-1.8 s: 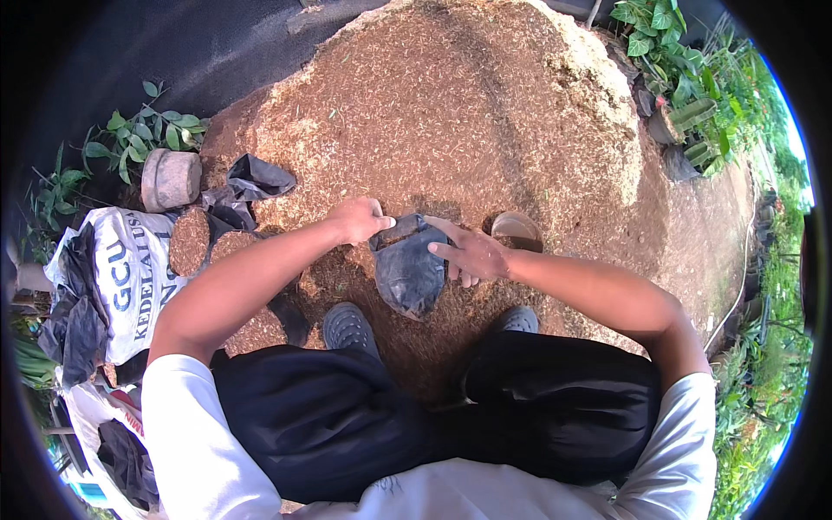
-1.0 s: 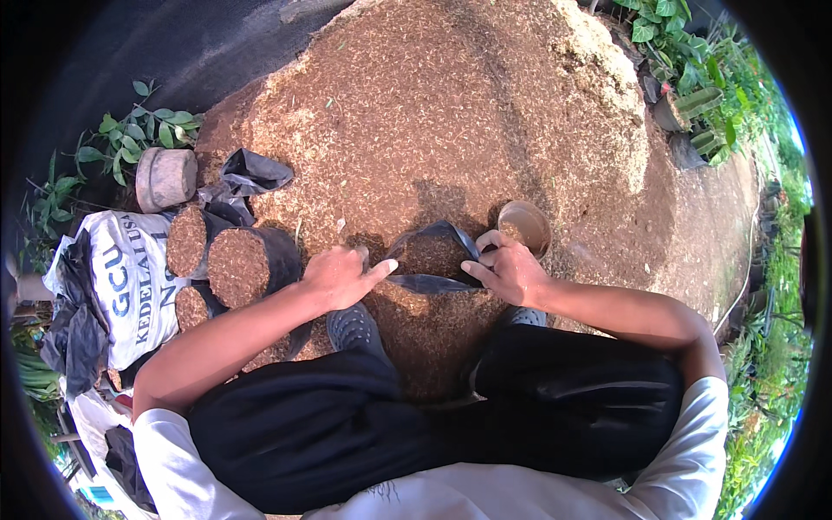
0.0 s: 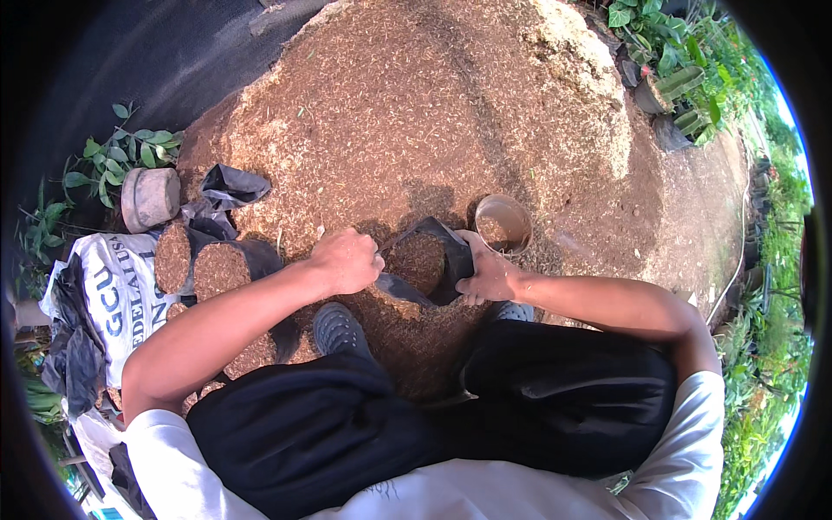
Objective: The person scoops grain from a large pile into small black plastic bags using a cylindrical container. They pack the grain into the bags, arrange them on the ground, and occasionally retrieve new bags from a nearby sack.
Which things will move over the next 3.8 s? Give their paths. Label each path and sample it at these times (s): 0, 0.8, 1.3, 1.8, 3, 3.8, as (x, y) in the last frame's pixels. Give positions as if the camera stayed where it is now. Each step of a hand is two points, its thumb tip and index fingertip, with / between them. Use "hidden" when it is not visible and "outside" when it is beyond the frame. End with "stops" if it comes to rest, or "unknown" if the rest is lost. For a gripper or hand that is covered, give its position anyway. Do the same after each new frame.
gray cylindrical pot: (501, 224) (481, 229) (521, 149) (444, 182) (478, 222) (452, 246)
left hand: (380, 260)/(363, 267) (379, 201)/(341, 180) (395, 164)/(366, 133) (403, 189)/(390, 145) (399, 250)/(374, 268) (386, 236)/(375, 245)
right hand: (459, 284)/(459, 237) (496, 240)/(498, 224) (513, 159)/(545, 133) (448, 187)/(475, 171) (490, 223)/(492, 164) (472, 270)/(462, 205)

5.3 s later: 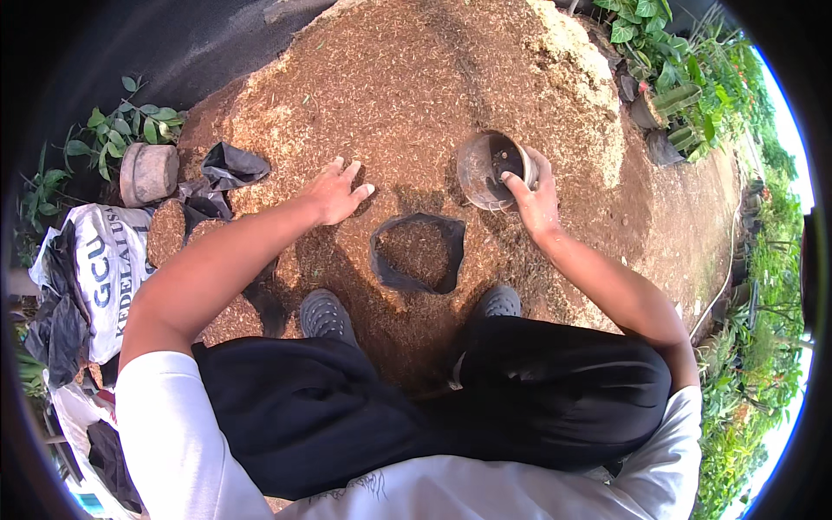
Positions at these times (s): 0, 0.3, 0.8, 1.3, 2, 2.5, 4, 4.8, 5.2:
gray cylindrical pot: (495, 170) (521, 108) (451, 162) (432, 177) (472, 202) (453, 208) (490, 216) (497, 207) (497, 207)
left hand: (375, 186)/(361, 164) (357, 224)/(385, 177) (367, 198)/(381, 167) (398, 191)/(400, 152) (390, 238)/(358, 247) (379, 226)/(359, 246) (386, 250)/(357, 260) (366, 282)/(349, 296) (379, 281)/(352, 289)
right hand: (503, 173)/(524, 147) (518, 123)/(549, 94) (451, 183)/(469, 141) (451, 178)/(451, 163) (482, 223)/(489, 165) (464, 245)/(464, 185) (509, 216)/(510, 216) (460, 259)/(474, 264) (447, 285)/(434, 257)

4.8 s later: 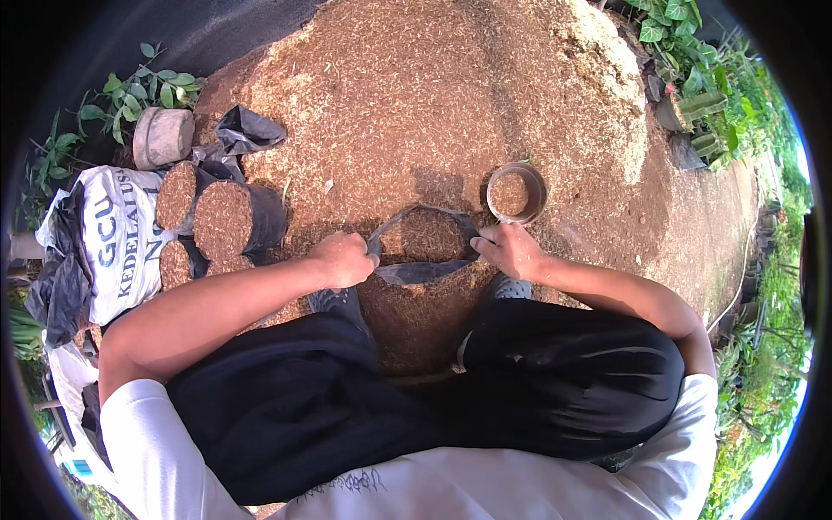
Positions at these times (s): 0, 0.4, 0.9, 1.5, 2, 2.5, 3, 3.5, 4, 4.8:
left hand: (375, 258)/(356, 271) (389, 258)/(361, 264) (389, 257)/(372, 274) (383, 250)/(364, 265) (375, 231)/(368, 237) (398, 210)/(378, 217) (396, 216)/(383, 221) (393, 214)/(376, 223) (388, 220)/(367, 222) (384, 237)/(357, 250)
right hand: (474, 242)/(488, 250) (458, 267)/(447, 237) (410, 305)/(391, 254) (407, 308)/(391, 262) (405, 282)/(407, 218) (407, 277)/(411, 212) (408, 284)/(426, 221) (385, 307)/(393, 237) (397, 283)/(397, 243) (457, 230)/(467, 227)

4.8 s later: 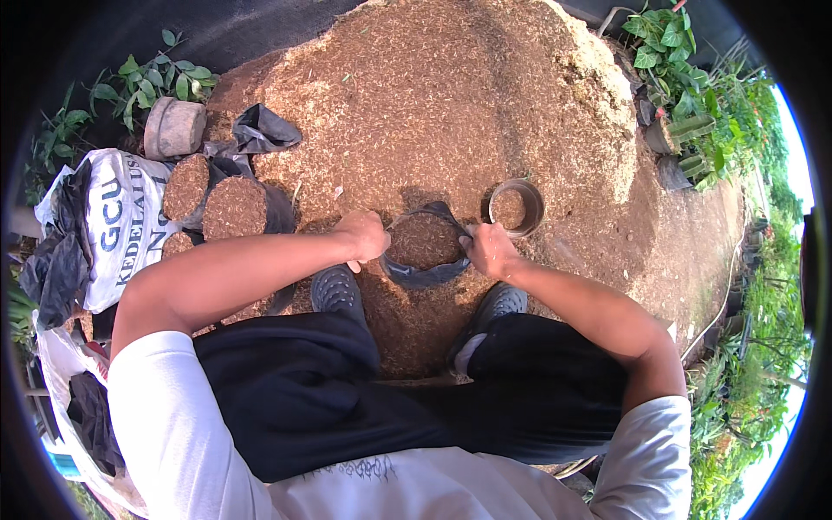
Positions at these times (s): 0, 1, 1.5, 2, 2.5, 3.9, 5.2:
black plastic bag: (425, 244) (430, 253) (435, 247) (439, 255) (442, 242) (435, 250) (443, 243)
left hand: (393, 242)/(366, 254) (404, 266)/(373, 298) (405, 269)/(389, 288) (405, 258)/(368, 265) (409, 254)/(358, 259) (392, 267)/(372, 278) (406, 238)/(376, 243)
right hand: (460, 240)/(469, 238) (483, 246)/(496, 263) (465, 264)/(483, 275) (462, 265)/(486, 277) (466, 258)/(498, 274) (484, 248)/(492, 260) (476, 240)/(490, 250)

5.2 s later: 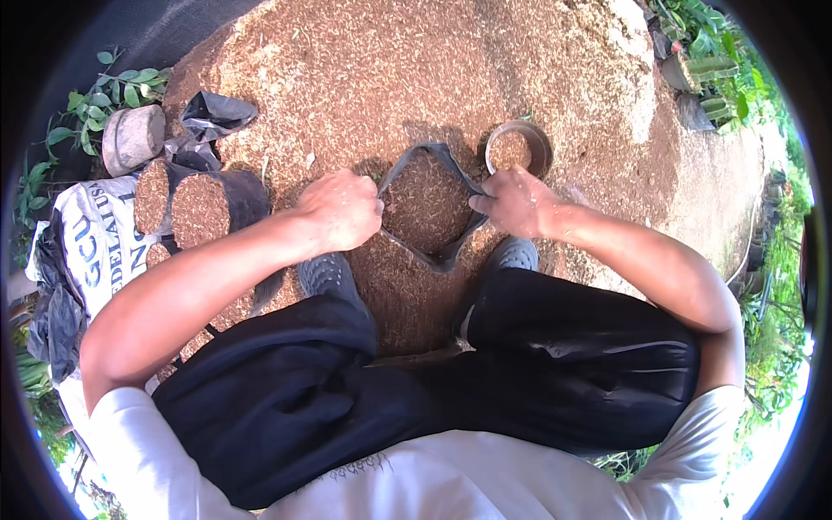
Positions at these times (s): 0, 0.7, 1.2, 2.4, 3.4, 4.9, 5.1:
gray cylindrical pot: (517, 152) (517, 152) (517, 152) (517, 152) (518, 154) (470, 188) (475, 184)
left hand: (384, 207)/(352, 218) (382, 211)/(360, 224) (373, 224)/(357, 239) (394, 205)/(379, 222) (419, 260)/(418, 270) (392, 217)/(400, 160) (392, 225)/(401, 167)
right hand: (471, 199)/(490, 208) (471, 199)/(487, 205) (470, 195)/(491, 204) (497, 194)/(502, 194) (487, 170)/(496, 186) (516, 233)/(493, 154) (521, 233)/(505, 158)

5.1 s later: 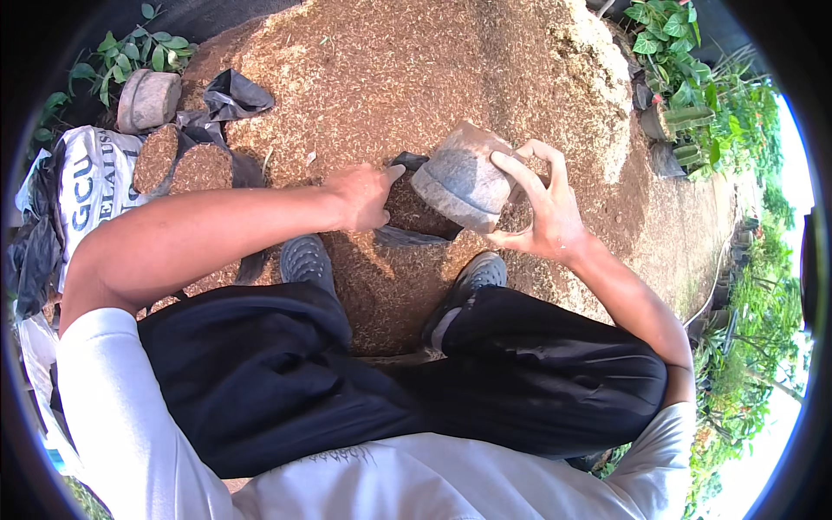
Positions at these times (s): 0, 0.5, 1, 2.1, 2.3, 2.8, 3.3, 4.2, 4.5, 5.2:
black plastic bag: (410, 208) (425, 195) (425, 195) (425, 195) (423, 201) (417, 208) (420, 211) (418, 193) (425, 191) (431, 192)
gray cylindrical pot: (465, 178) (522, 99) (501, 75) (450, 110) (453, 141) (451, 168) (449, 150) (483, 169) stops
left hand: (383, 216)/(397, 168) (371, 115)/(367, 108) (382, 87)/(372, 64) (384, 144)/(376, 144) (379, 194)/(367, 191) (380, 206)/(367, 187) (382, 215)/(359, 228) (376, 203)/(343, 219) (386, 196)/(330, 230) (383, 186)/(326, 201)
right hand: (498, 231)/(493, 158) (520, 110)/(561, 107) (480, 92)/(538, 70) (467, 126)/(481, 100) (462, 181)/(494, 106) (474, 219)/(486, 133) (475, 207)/(497, 116) (450, 208)/(465, 218) (457, 204)/(485, 223) (462, 198)/(485, 221)

